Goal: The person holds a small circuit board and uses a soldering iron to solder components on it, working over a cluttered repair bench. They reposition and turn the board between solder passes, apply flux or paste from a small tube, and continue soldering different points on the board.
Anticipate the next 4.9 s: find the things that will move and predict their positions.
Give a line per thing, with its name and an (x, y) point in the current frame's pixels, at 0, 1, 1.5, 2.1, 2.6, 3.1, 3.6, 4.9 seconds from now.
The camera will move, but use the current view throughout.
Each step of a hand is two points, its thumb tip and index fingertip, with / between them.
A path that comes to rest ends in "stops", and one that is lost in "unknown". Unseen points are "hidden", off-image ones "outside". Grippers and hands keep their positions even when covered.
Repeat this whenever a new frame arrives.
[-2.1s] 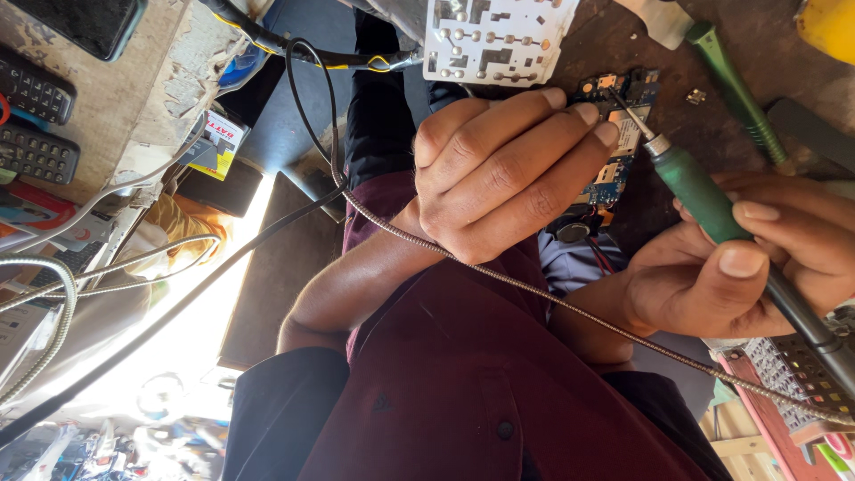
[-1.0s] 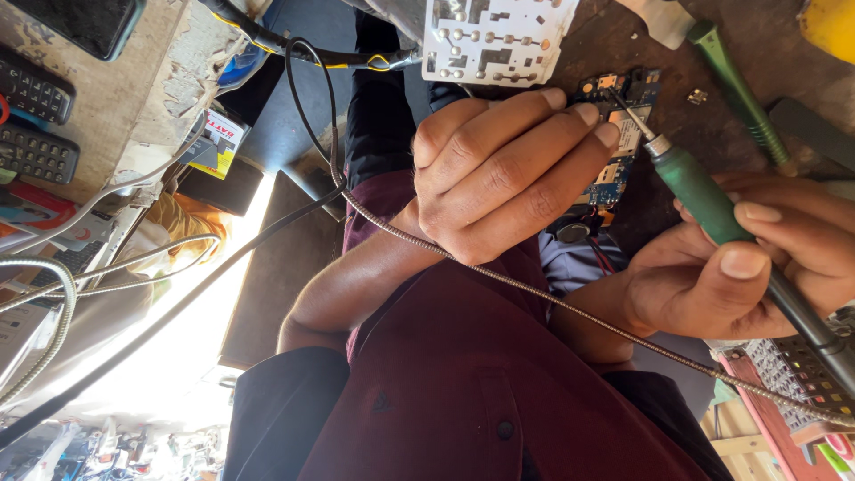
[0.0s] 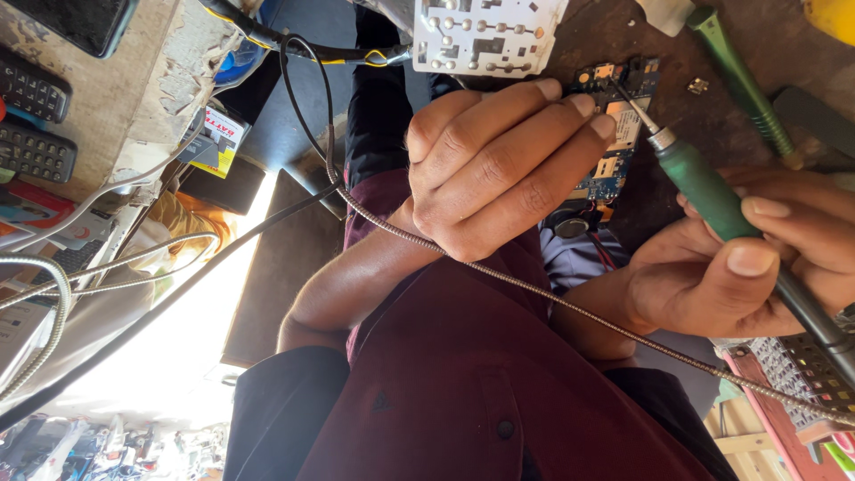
left hand: (602, 125)/(613, 121) (585, 133)/(601, 129) (591, 131)/(606, 128) stops

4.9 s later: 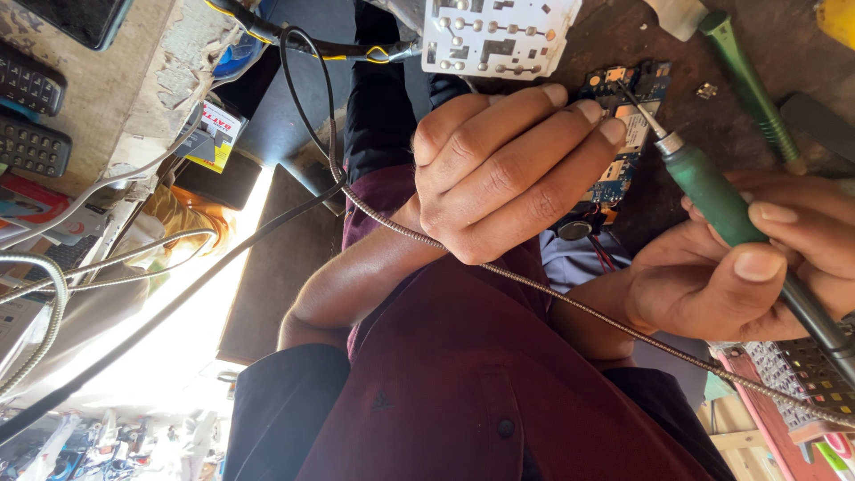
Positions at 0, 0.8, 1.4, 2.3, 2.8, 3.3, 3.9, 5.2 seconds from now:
green-handled soldering iron: (720, 206) (720, 206) (718, 204) (722, 205) (719, 203) (719, 203) (721, 207) (713, 181)
right hand: (775, 253)/(778, 202) (777, 248)/(779, 201) (775, 246)/(776, 202) (775, 248)/(777, 202) (773, 247)/(776, 201) (774, 247)/(777, 200) (777, 251)/(779, 204) (630, 213)/(692, 199)

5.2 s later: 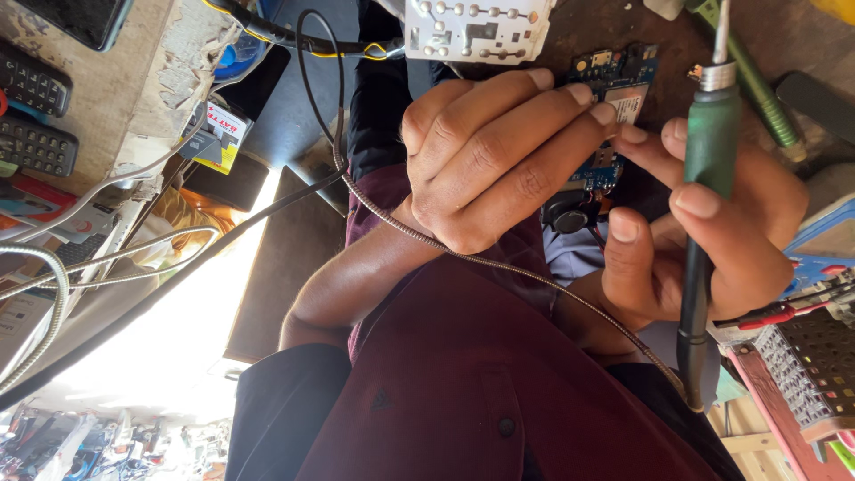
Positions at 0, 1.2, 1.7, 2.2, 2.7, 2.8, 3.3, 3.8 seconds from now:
green-handled soldering iron: (709, 167) (725, 227) (643, 225) (682, 278) (679, 257) (676, 247) (687, 231) (693, 236)
left hand: (589, 135)/(611, 107) (600, 93)/(612, 63) (600, 68)/(594, 54) (600, 104)/(621, 56) (616, 84)/(613, 66) (593, 81)/(592, 63) (588, 80)/(588, 41) (599, 96)/(604, 74)
right hand: (627, 202)/(687, 185) (762, 278)/(771, 215) (637, 265)/(653, 214) (685, 326)/(702, 271) (686, 307)/(707, 247) (675, 302)/(699, 240) (674, 292)/(691, 213) (686, 292)/(703, 215)

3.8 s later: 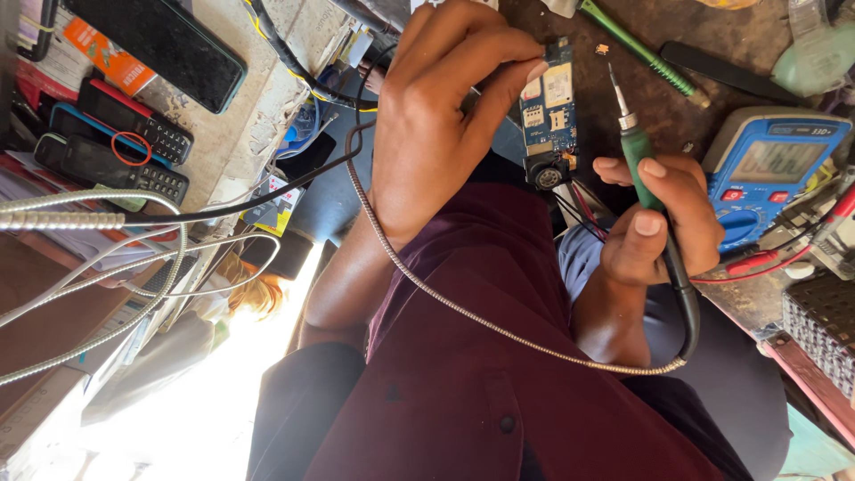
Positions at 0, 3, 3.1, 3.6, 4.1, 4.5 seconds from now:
small blue circuit board: (549, 110) (544, 122) (544, 122) (544, 122) (540, 114) (546, 85)
left hand: (537, 65)/(530, 44) (346, 255)/(343, 239) (348, 253)/(345, 238) (428, 145)/(423, 129) (520, 34)/(510, 15) (520, 42)/(518, 26)
right hand: (648, 217)/(652, 161) outside (329, 168)/(319, 141) (609, 163)/(617, 150) (579, 122)/(597, 87) (522, 77)/(541, 53)

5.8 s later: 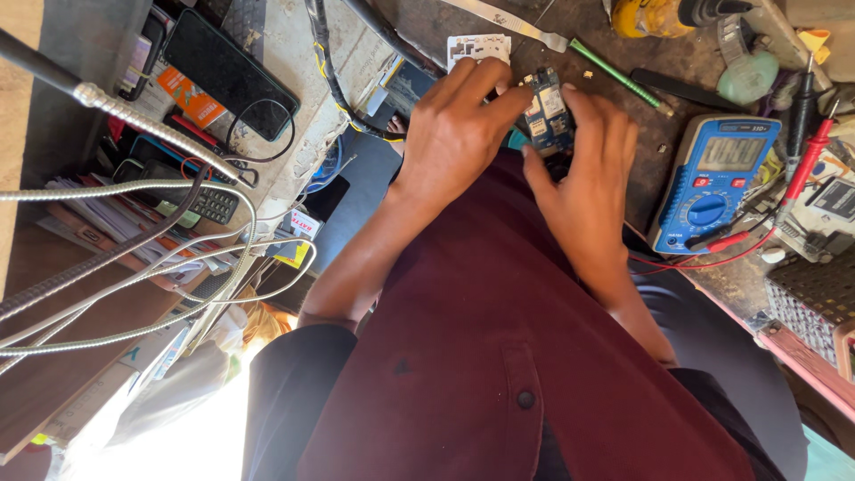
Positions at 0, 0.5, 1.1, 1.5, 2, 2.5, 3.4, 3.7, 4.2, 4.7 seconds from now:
small blue circuit board: (546, 114) (548, 120) (498, 144) (487, 187) (485, 193) (484, 191) (457, 197) (452, 201) (449, 205) (459, 195)
left hand: (514, 107)/(526, 95) (500, 123)/(490, 84) (476, 145)/(471, 118) (473, 182)/(472, 140) (469, 195)/(461, 125) (479, 189)/(472, 141) (452, 185)/(447, 131) (449, 188)/(439, 135) (446, 193)/(437, 142) (453, 173)/(458, 127)
right hand: (531, 149)/(571, 94) (533, 153)/(582, 101) (484, 174)/(526, 128) (523, 160)/(532, 113) (489, 160)/(531, 112) (490, 158)/(528, 114) (629, 92)/(621, 73) (551, 57)/(532, 29) (542, 108)/(538, 97) (459, 270)/(454, 249)

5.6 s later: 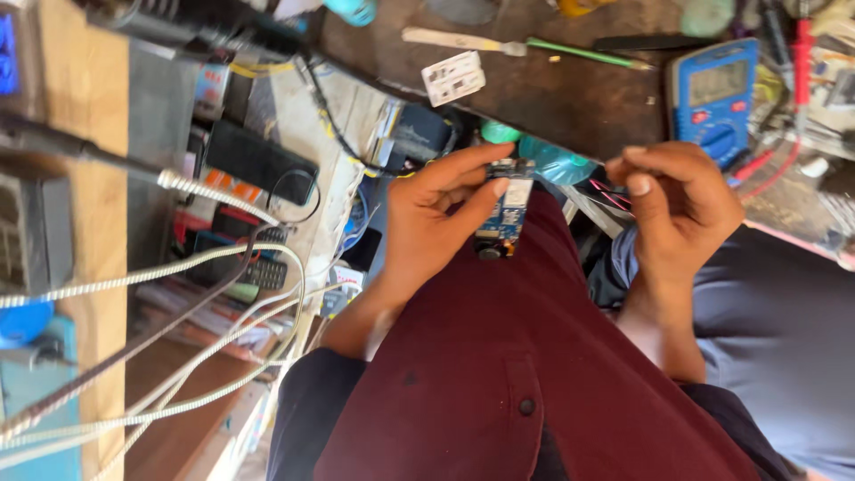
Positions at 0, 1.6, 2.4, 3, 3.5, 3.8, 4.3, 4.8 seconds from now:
small blue circuit board: (505, 207) (446, 226) (471, 218) stops
white flux syringe: hidden hidden (633, 241) (624, 249) (622, 247) (621, 246) (611, 260) (620, 260)
left hand: (503, 190)/(503, 143) (437, 209)/(415, 172) (464, 201)/(441, 171) (468, 203)/(447, 177) stops
right hand: (632, 167)/(634, 157) outside (819, 325)/(651, 283) (795, 329)/(633, 294) (794, 328)/(630, 291) (792, 329)/(629, 292) (778, 352)/(613, 299) (776, 352)/(621, 300)

